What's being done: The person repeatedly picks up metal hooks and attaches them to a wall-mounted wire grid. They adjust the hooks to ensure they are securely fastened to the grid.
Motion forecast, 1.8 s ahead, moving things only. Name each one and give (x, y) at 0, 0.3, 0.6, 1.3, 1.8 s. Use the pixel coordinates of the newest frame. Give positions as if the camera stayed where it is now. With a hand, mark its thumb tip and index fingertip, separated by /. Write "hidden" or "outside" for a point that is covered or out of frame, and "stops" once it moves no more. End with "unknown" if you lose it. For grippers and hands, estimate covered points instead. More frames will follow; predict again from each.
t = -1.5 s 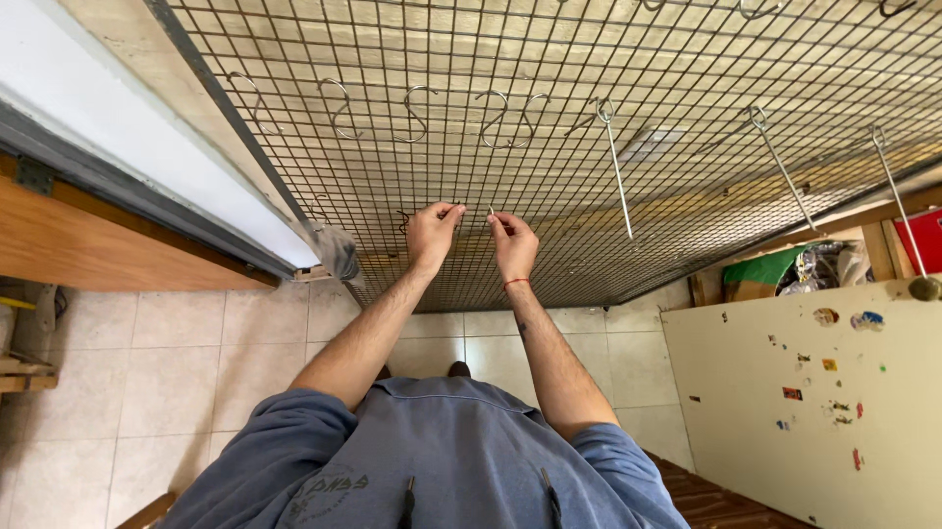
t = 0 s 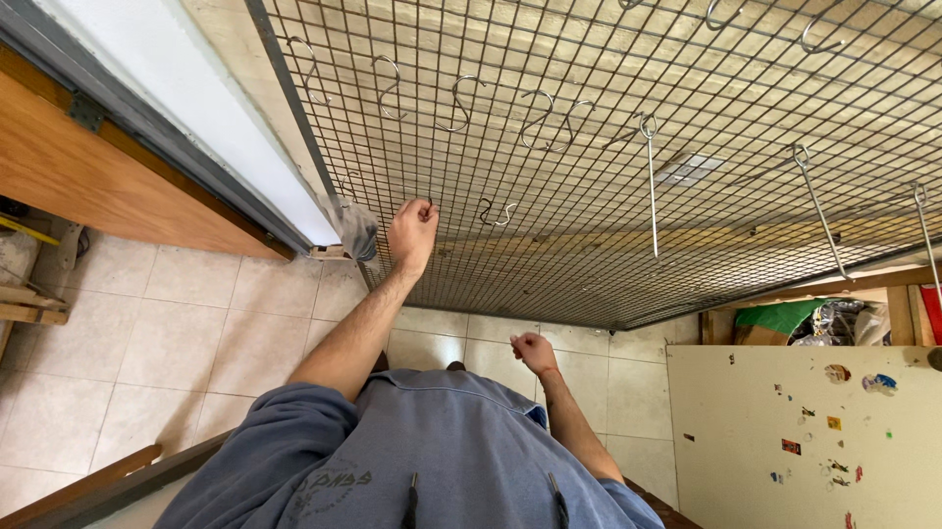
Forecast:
small dark S-hook: (430, 207) (415, 205) (412, 193) (412, 194) hidden
left hand: (435, 207)/(430, 212) (414, 202)/(412, 209) (416, 196)/(409, 201) (424, 204)/(406, 217) (336, 345)/(322, 352)
right hand: (510, 336)/(513, 346) (514, 366)/(514, 375) (507, 366)/(506, 375) (489, 382)/(486, 390) (504, 419)/(498, 427)

